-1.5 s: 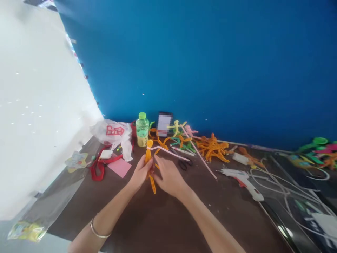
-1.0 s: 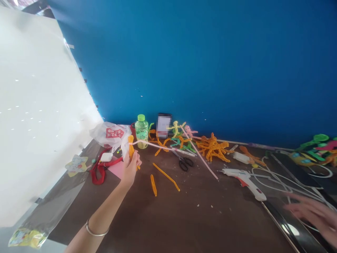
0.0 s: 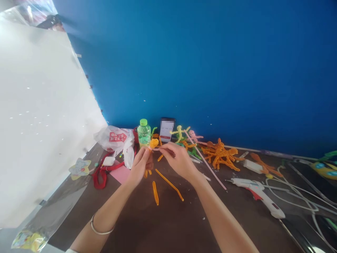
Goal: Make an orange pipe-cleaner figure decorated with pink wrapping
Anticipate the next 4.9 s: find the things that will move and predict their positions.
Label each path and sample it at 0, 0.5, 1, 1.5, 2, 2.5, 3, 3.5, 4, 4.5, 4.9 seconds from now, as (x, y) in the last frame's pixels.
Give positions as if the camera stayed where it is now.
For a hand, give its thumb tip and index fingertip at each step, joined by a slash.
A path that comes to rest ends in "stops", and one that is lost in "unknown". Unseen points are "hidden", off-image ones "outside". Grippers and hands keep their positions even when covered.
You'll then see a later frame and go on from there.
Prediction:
orange pipe-cleaner figure with pink stem: (152, 148) (160, 140) (166, 139) (164, 140) (154, 141) (146, 137) (143, 135) (151, 137) (162, 141) (164, 140) (170, 143)
long orange pipe cleaner: (171, 184) (171, 184) (171, 184) (171, 184) (171, 184) (167, 174) (175, 175) stops
white hot glue gun: (257, 190) (257, 190) (257, 190) (257, 190) (257, 190) (257, 190) (257, 190) (256, 189) (236, 172) (210, 149) (202, 149)
left hand: (150, 149)/(153, 154) (160, 140)/(163, 145) (164, 135)/(164, 144) (165, 136)/(167, 142) (156, 140)/(158, 146) (145, 135)/(151, 137) (144, 134)/(148, 137) (152, 138)/(157, 138) (162, 144)/(166, 145) (166, 145)/(168, 152) (170, 149)/(172, 156)
right hand: (162, 149)/(158, 150) (173, 149)/(170, 152) (181, 144)/(178, 146) (184, 144)/(179, 145) (184, 160)/(176, 155) (177, 180)/(170, 179) (155, 190)/(158, 191) (249, 187)/(261, 193) unknown

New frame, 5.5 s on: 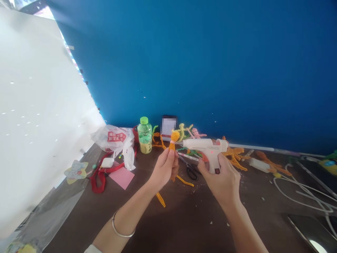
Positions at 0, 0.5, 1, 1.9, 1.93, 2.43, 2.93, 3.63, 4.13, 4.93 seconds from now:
orange pipe-cleaner figure with pink stem: (173, 143) (172, 142) (171, 142) (172, 142) (171, 142) (166, 140) (158, 136) (160, 137) (167, 141) (172, 146)
short folded orange pipe cleaner: (161, 200) (161, 200) (161, 200) (161, 200) (161, 200) (161, 200) (161, 200) (169, 183) (184, 159) (177, 166)
white hot glue gun: (210, 148) (209, 148) (209, 147) (213, 149) (216, 149) (268, 169) (257, 186) stops
left hand: (175, 148)/(176, 157) (174, 149)/(176, 157) (173, 148)/(175, 157) (173, 148)/(175, 157) (172, 148)/(174, 157) (167, 145)/(169, 153) (161, 141)/(162, 147) (162, 142)/(164, 148) (167, 146)/(170, 151) (171, 152)/(176, 151)
right hand: (202, 159)/(210, 165) (202, 159)/(210, 166) (203, 158)/(208, 165) (206, 160)/(212, 161) (207, 160)/(215, 163) (256, 175)/(269, 180) (239, 183)/(241, 187) (168, 178)/(168, 181) (184, 153)/(181, 155) (176, 157)/(175, 163)

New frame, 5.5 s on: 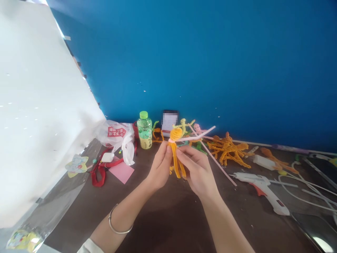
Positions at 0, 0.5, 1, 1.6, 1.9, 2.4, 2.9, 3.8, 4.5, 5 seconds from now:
orange pipe-cleaner figure with pink stem: (173, 141) (175, 146) (171, 155) (171, 155) (171, 156) stops
short folded orange pipe cleaner: (176, 161) (176, 159) (171, 165) (169, 163) (165, 160) (164, 157) (164, 158) (168, 161) stops
left hand: (170, 146)/(177, 143) (174, 150)/(181, 151) (170, 160)/(174, 156) (172, 162)/(175, 158) (168, 159)/(172, 167) (166, 157)/(168, 170) (168, 156)/(169, 168) (170, 160)/(172, 160) (172, 162)/(173, 161) (171, 161)/(171, 163)
right hand: (175, 150)/(174, 156) (177, 150)/(178, 156) (171, 157)/(174, 164) (173, 158)/(173, 162) (172, 159)/(172, 164) (172, 160)/(172, 164) (172, 160)/(171, 162) (174, 159)/(175, 167) (175, 159)/(180, 168) (173, 159)/(180, 171)

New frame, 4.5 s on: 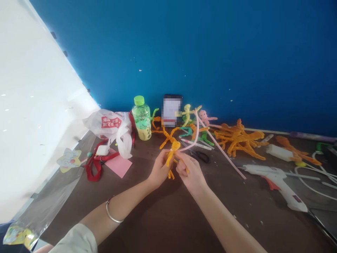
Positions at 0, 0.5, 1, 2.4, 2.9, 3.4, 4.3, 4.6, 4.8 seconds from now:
left hand: (174, 155)/(174, 154) (173, 154)/(173, 156) (169, 151)/(170, 159) stops
right hand: (177, 152)/(183, 163) (175, 153)/(183, 167) (175, 152)/(182, 166) (176, 153)/(179, 164) (176, 155)/(177, 160) stops

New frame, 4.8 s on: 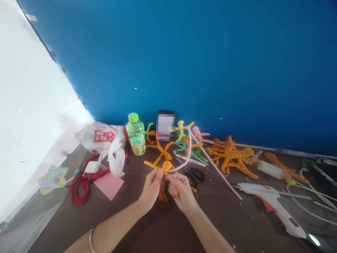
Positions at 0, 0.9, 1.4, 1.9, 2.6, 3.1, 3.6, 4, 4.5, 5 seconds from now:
right hand: (170, 175)/(169, 182) (170, 175)/(170, 182) (169, 175)/(168, 180) (169, 175)/(168, 181) (170, 176)/(166, 175) (169, 175)/(167, 178) (171, 174)/(169, 179) (171, 175)/(168, 179) (168, 175)/(166, 174) (168, 174)/(167, 175)

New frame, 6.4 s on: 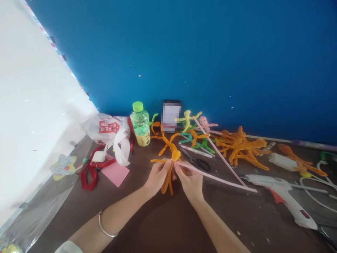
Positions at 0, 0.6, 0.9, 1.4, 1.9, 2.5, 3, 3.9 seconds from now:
left hand: (171, 160)/(176, 170) (171, 168)/(172, 149) (171, 167)/(174, 153) (170, 164)/(172, 154) (174, 166)/(177, 166) (173, 164)/(176, 170) (173, 166)/(178, 165) (172, 164)/(176, 167)

